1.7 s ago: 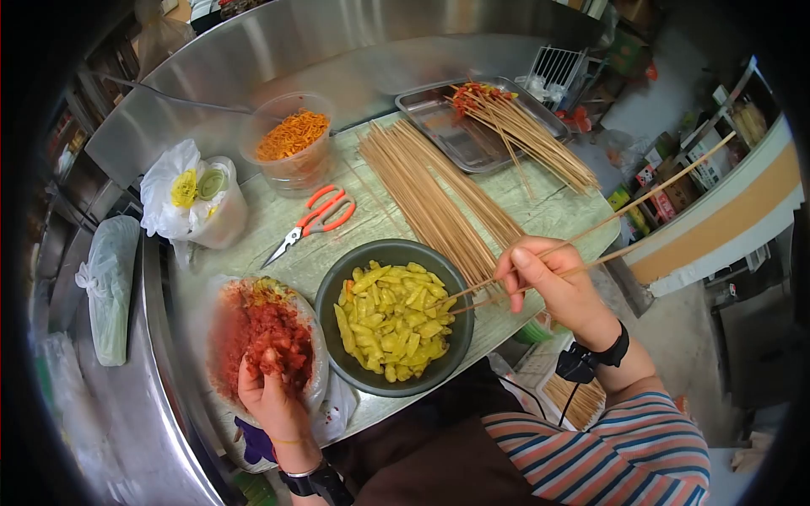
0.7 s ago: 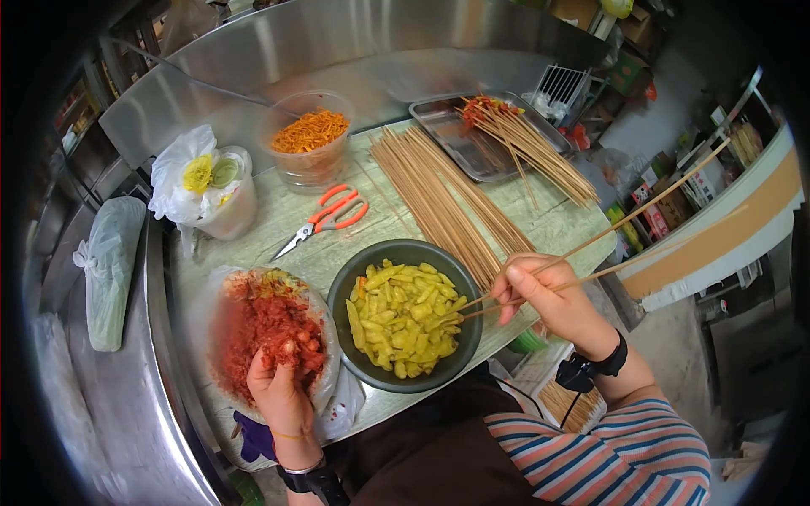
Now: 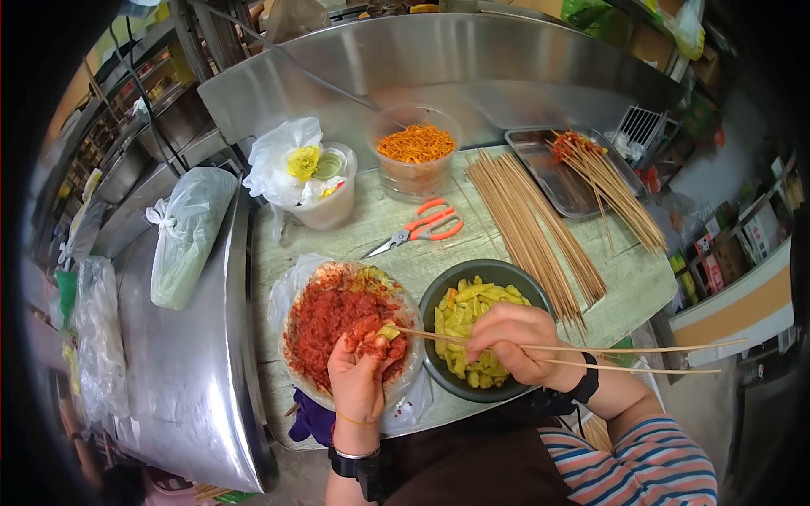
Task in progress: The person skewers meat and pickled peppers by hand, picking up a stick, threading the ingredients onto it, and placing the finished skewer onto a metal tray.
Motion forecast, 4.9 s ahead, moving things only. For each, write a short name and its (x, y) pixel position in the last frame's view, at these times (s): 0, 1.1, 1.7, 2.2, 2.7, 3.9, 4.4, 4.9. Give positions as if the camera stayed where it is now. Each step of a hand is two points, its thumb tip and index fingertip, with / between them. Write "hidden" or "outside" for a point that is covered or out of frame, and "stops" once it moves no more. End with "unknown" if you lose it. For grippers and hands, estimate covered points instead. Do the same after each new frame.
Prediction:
pair of bamboo skewers: (557, 354) (542, 256) (551, 248) (549, 276) (505, 309) (507, 313) (472, 334) (472, 409)
piece of red marinated meat: (370, 342) (381, 343) (380, 339) (370, 334) (359, 334) (358, 333) (358, 325) (357, 324)
yellow-green pickled pepper: (389, 331) (406, 337) (405, 333) (390, 331) (368, 326) (361, 324) stops
left hand: (381, 341)/(376, 321) (390, 348)/(387, 330) (389, 348)/(385, 324) (375, 344)/(371, 320) (358, 346)/(352, 321) (356, 344)/(348, 321) stops
right hand: (493, 352)/(475, 346) (500, 251)/(480, 283) (492, 254)/(475, 287) (480, 280)/(463, 307) (504, 285)/(481, 306) (496, 292)/(470, 310) (482, 313)/(459, 328) (436, 397)/(430, 391)

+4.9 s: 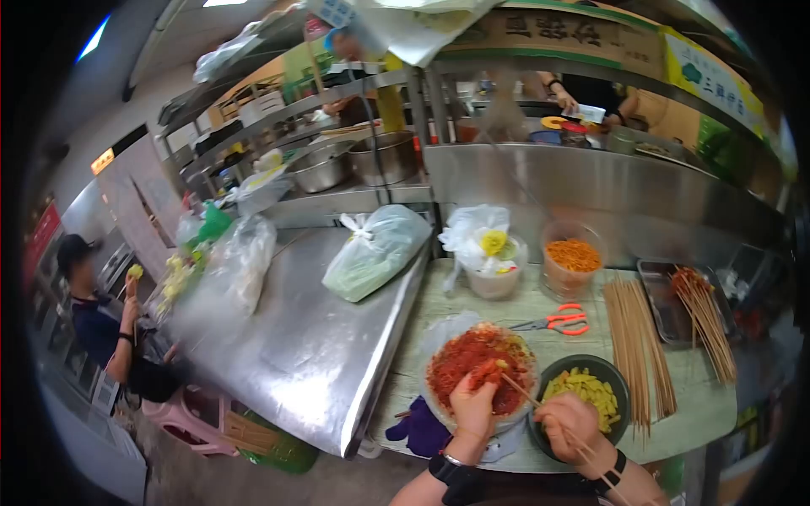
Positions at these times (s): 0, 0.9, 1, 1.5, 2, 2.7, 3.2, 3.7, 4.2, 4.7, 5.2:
pair of bamboo skewers: (563, 431) (553, 474) (573, 461) (586, 427) (589, 402) (710, 328) hidden hidden hidden hidden hidden
piece of red marinated meat: (487, 373) (483, 373) (482, 372) (474, 366) (475, 363) (692, 285) hidden hidden hidden hidden hidden
left hand: (495, 379)/(492, 362) (496, 384)/(496, 365) (497, 376)/(497, 359) (491, 372)/(483, 357) (475, 373)/(452, 351) (498, 374)/(477, 352) (483, 373)/(469, 352) stops
right hand: (544, 418)/(543, 413) (526, 413)/(526, 408) (535, 409)/(534, 406) (571, 415)/(565, 405) (607, 410)/(598, 405) (713, 339)/(706, 335) (697, 362)/(685, 353) (744, 420)/(739, 426) unknown

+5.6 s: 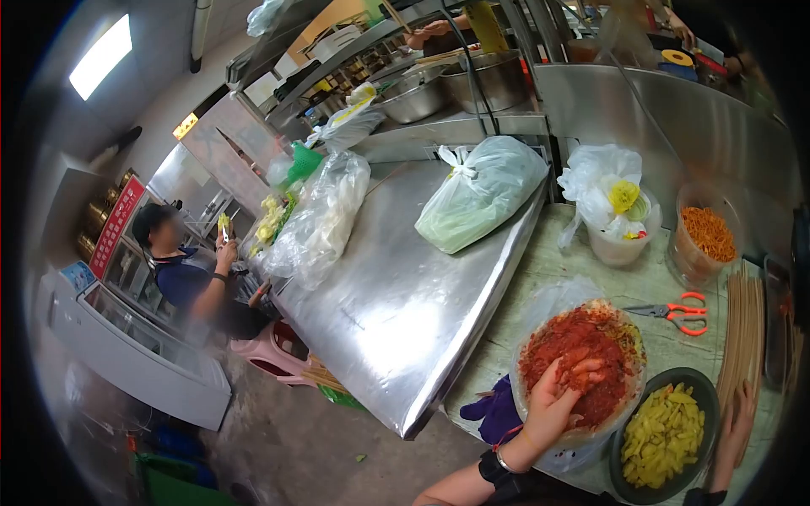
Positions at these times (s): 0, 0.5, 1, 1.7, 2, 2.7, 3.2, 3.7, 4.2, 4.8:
left hand: (581, 384)/(584, 354) (585, 389)/(590, 360) (586, 388)/(590, 359) (588, 386)/(594, 357) (587, 385)/(590, 359) (542, 378)/(546, 366) (559, 390)/(563, 381) (570, 385)/(571, 376) (564, 363)/(568, 365) (575, 372)/(583, 360)
right hand: (739, 407)/(743, 391) (739, 404)/(747, 388) (741, 407)/(746, 398) (751, 398)/(751, 406) unknown

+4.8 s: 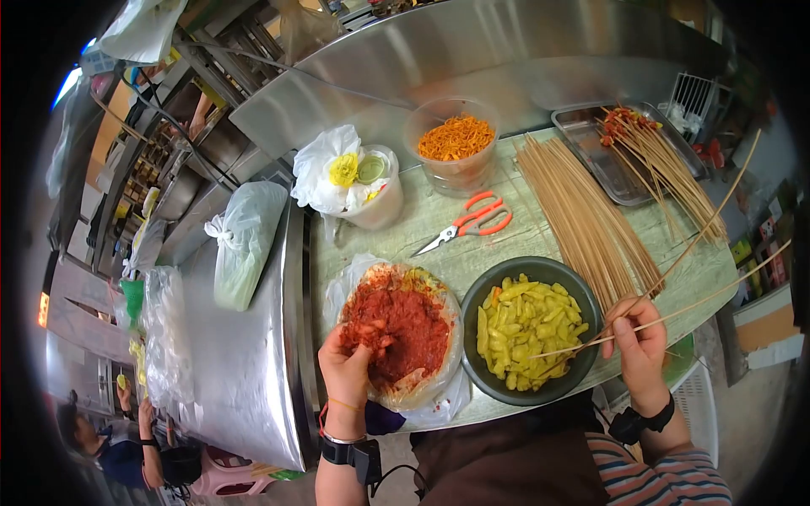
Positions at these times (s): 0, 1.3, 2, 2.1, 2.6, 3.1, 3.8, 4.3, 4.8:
pair of bamboo skewers: (664, 301) (645, 350) (635, 323) (633, 316) (621, 322) (617, 299) (562, 315) (556, 302) (548, 366)
piece of red marinated meat: (363, 335) (374, 336) (397, 336) (399, 338) (401, 338) (411, 335) stops
yellow-green pickled pepper: hidden hidden hidden hidden hidden (496, 333) (418, 330) (429, 329) (431, 330)
left hand: (371, 341)/(368, 328) (382, 336)/(379, 320) (404, 336)/(406, 326) (403, 336)/(406, 325) (397, 335)/(406, 323) (399, 335)/(412, 320) (416, 339)/(415, 322) stops
right hand: (617, 321)/(616, 321) (618, 332)/(607, 331) (579, 309)/(560, 322) (575, 309)/(557, 323) (546, 325)/(539, 348) (601, 278)/(575, 302) (542, 290)/(516, 312) (561, 254)/(542, 287) (570, 338)/(598, 358)

